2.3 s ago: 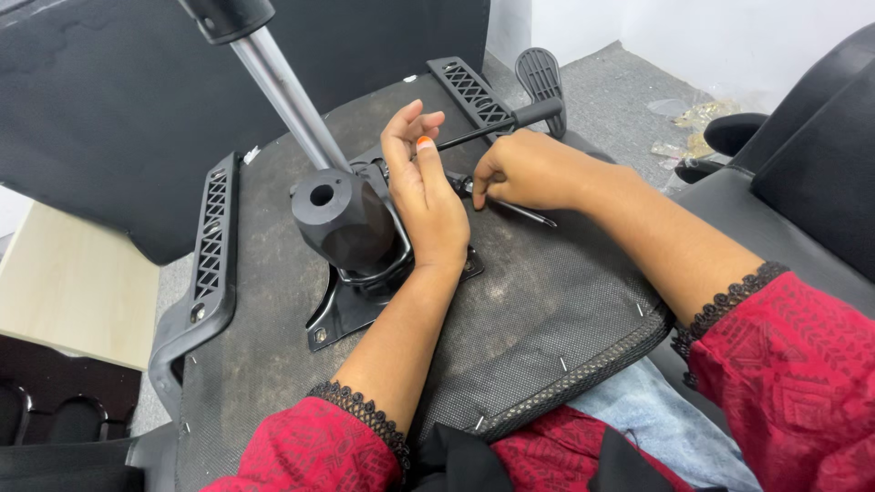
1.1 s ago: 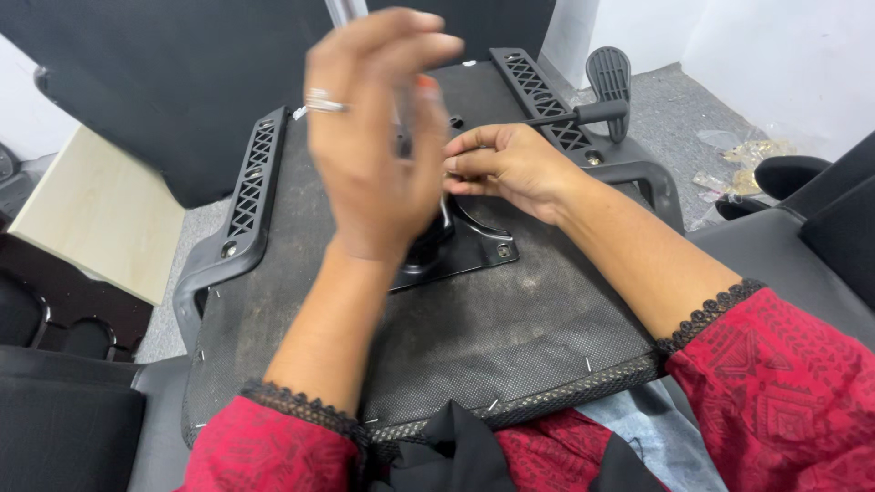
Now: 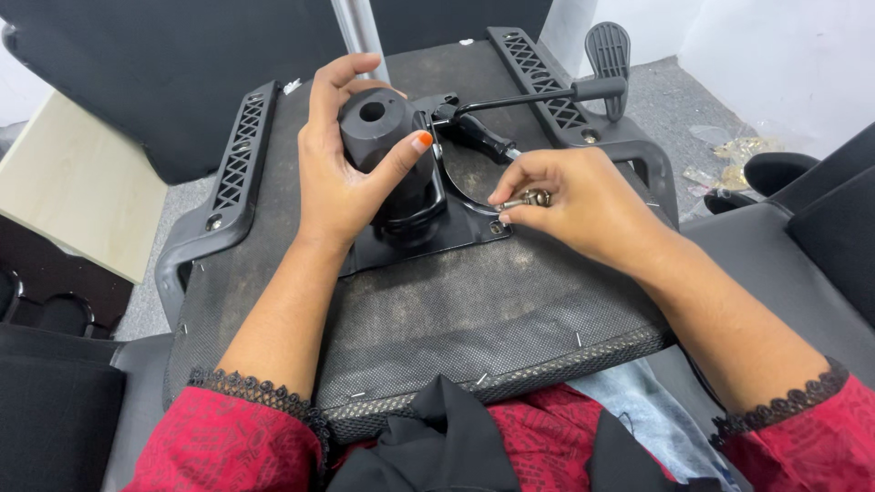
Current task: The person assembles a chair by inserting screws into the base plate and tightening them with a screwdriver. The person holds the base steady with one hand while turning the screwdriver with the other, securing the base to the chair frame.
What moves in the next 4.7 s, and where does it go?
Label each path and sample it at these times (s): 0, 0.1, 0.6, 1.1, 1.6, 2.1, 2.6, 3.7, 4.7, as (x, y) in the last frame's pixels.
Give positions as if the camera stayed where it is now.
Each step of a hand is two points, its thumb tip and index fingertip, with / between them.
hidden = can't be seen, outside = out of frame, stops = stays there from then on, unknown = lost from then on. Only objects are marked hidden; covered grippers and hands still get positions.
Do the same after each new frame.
silver screw: (509, 205) (507, 210) (492, 222) (487, 215) (511, 194) (508, 207) (493, 227) hidden hidden
handful of metal screws: (539, 198) (531, 206) (542, 196) (552, 186) (561, 177) hidden hidden hidden (545, 215)
left hand: (431, 141)/(372, 71) (429, 138)/(378, 75) (430, 136)/(390, 87) (421, 129)/(390, 85) (397, 130)/(395, 97) (404, 147)/(393, 112) (414, 135)/(392, 106) (401, 129)/(400, 103) (355, 235)/(352, 222)
right hand: (510, 220)/(504, 203) (498, 224)/(495, 208) (522, 176)/(507, 175) (497, 225)/(483, 204) (514, 206)/(516, 180) (513, 219)/(507, 199) (499, 235)/(496, 225) stops

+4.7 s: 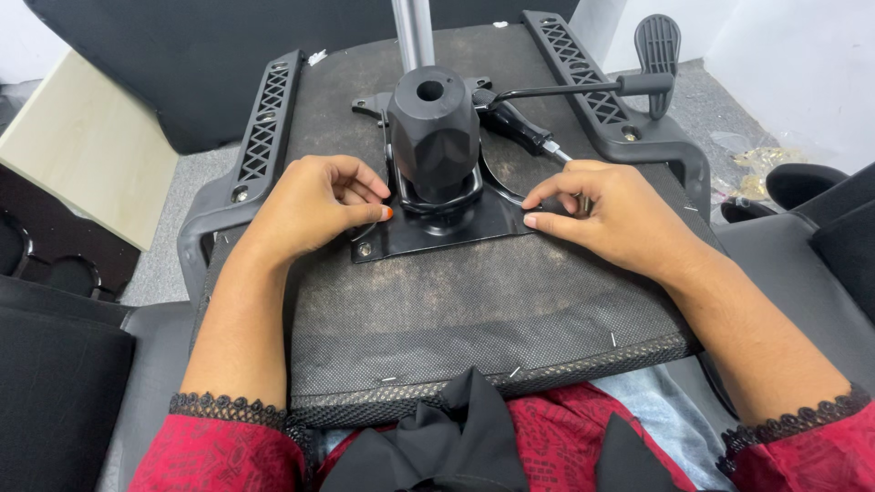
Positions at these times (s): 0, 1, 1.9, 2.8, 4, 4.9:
handful of metal screws: (584, 205) (546, 210) (350, 291) (369, 239) (358, 241) hidden
left hand: (382, 213)/(380, 199) (375, 200)/(378, 194) (363, 187)/(376, 184) (345, 182)/(355, 187) stops
right hand: (533, 225)/(530, 206) (541, 225)/(530, 208) (350, 320)/(345, 291) (374, 243)/(369, 235) (350, 246)/(363, 233) (361, 265)/(361, 247)

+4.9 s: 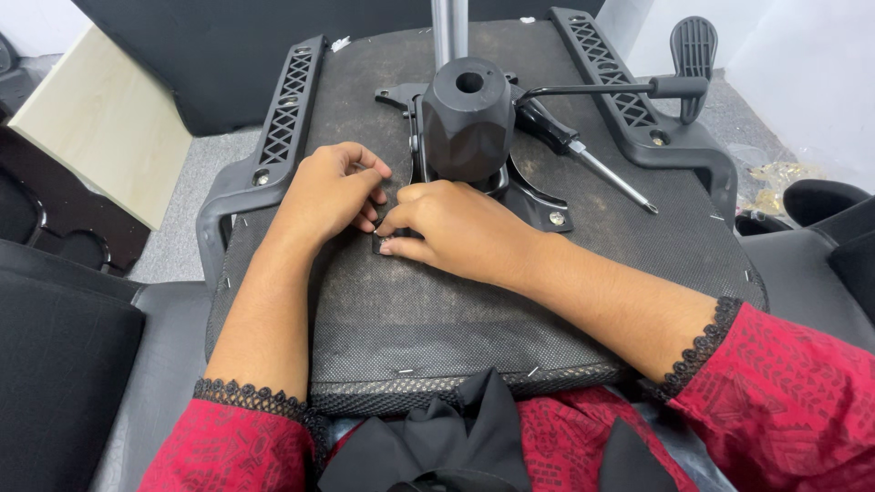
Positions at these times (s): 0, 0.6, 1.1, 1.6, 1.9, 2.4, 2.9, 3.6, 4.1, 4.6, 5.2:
handful of metal screws: hidden hidden (385, 240) hidden hidden hidden hidden hidden hidden hidden (407, 201)
left hand: (374, 173)/(384, 176) (372, 175)/(384, 176) (371, 175)/(383, 178) (372, 177)/(384, 178) (373, 179)/(383, 182) (373, 179)/(382, 184) (375, 180)/(384, 187) (386, 249)/(379, 231) (389, 248)/(369, 242) (377, 234)/(377, 236) (374, 258)/(366, 235)
right hand: (387, 256)/(387, 237) (387, 249)/(389, 234) (387, 259)/(391, 240) (387, 251)/(391, 236) (386, 247)/(403, 234) (387, 248)/(399, 231) (385, 247)/(394, 228) (396, 214)/(389, 212) (393, 226)/(392, 222) (386, 242)/(383, 215) (405, 212)/(407, 200)

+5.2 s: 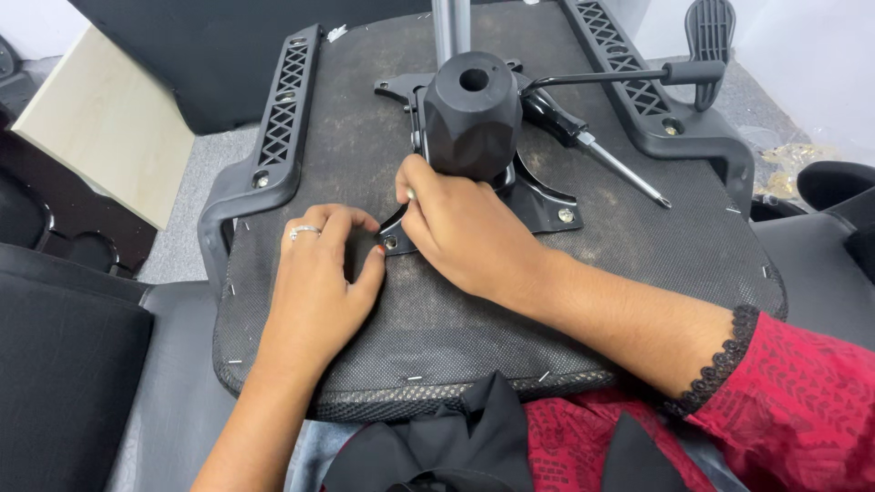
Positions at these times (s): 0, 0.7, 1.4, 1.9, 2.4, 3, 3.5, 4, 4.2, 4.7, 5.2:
black-handled screwdriver: (585, 139) (585, 139) (585, 139) (585, 139) (585, 139) (585, 139) (585, 139) (585, 139) (585, 139) (585, 139) (556, 105)
handful of metal screws: (410, 194) (412, 192) (414, 197) (396, 215) (393, 219) (390, 223) (381, 188) (374, 160) (381, 161) (375, 163) (373, 165)
left hand: (377, 254)/(369, 230) (377, 257)/(383, 249) (362, 276)/(387, 260) (358, 254)/(376, 237) (350, 188)/(387, 186) (363, 196)/(385, 182) (371, 162)/(381, 155) (390, 168)/(396, 145) (399, 170)/(401, 155) stops
right hand: (409, 206)/(411, 193) (408, 200)/(412, 183) (411, 200)/(422, 189) (394, 226)/(393, 216) (400, 228)/(381, 211) (397, 207)/(362, 188) (396, 176)/(373, 152) (500, 102)/(466, 90) (548, 48)/(536, 34) (559, 98)/(595, 30) (544, 142)/(555, 95)

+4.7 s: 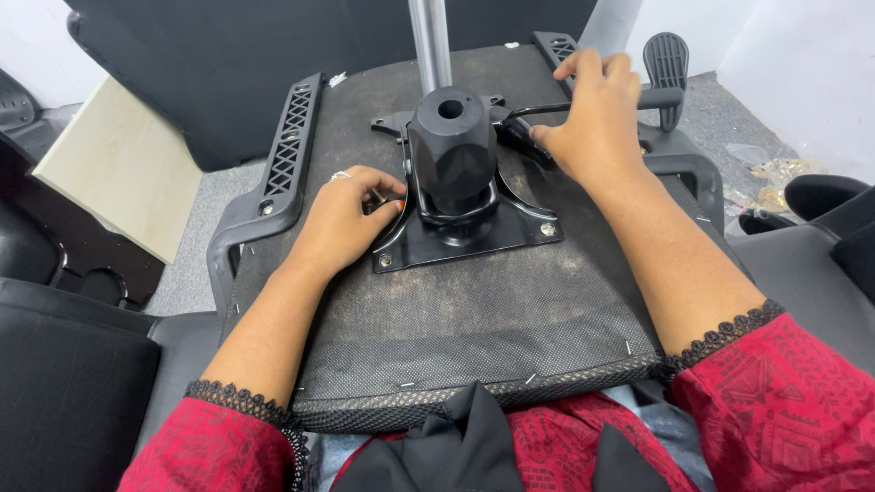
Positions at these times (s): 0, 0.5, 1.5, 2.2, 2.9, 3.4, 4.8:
black-handled screwdriver: (530, 141) (533, 143) (510, 92) (378, 140) (354, 150) (340, 142) (331, 118)
left hand: (398, 210)/(401, 193) (397, 208)/(399, 193) (388, 199)/(394, 186) (390, 202)/(393, 192) (384, 203)/(378, 191) (387, 204)/(386, 185) (382, 207)/(392, 193)
right hand: (539, 135)/(565, 77) (529, 175)/(535, 133) (521, 5)/(505, 1) (359, 146)/(387, 12) (335, 174)/(329, 3) (331, 175)/(315, 12) (314, 115)/outside

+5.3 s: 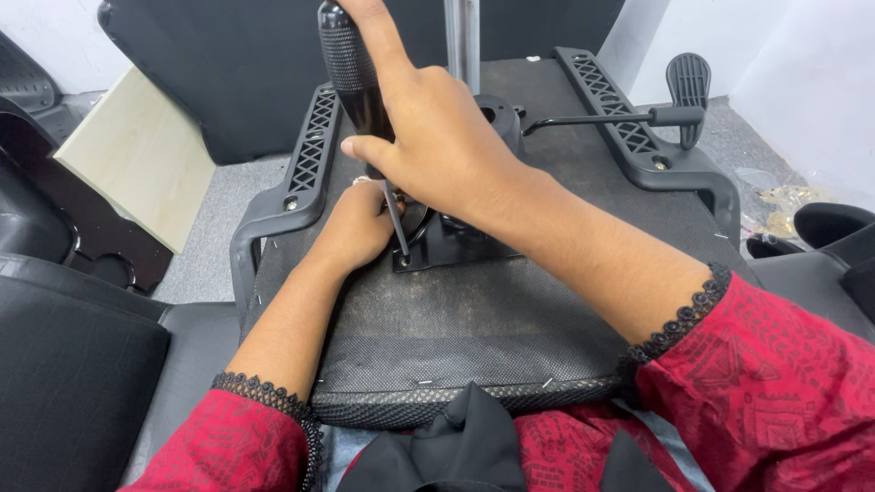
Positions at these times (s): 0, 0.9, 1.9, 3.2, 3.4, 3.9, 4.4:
black-handled screwdriver: (372, 130) (344, 181) (345, 193) (376, 129) (375, 128) (382, 134) (356, 168)
left hand: (401, 205)/(406, 201) (405, 205)/(407, 182) (404, 208)/(406, 187) (401, 206)/(405, 201) (401, 207)/(405, 201) (397, 206)/(404, 198) (398, 204)/(410, 179)
right hand: (352, 141)/outside (340, 202)/(293, 74) (349, 225)/(292, 106) (341, 133)/outside (337, 133)/outside (349, 142)/outside (328, 187)/(302, 35)

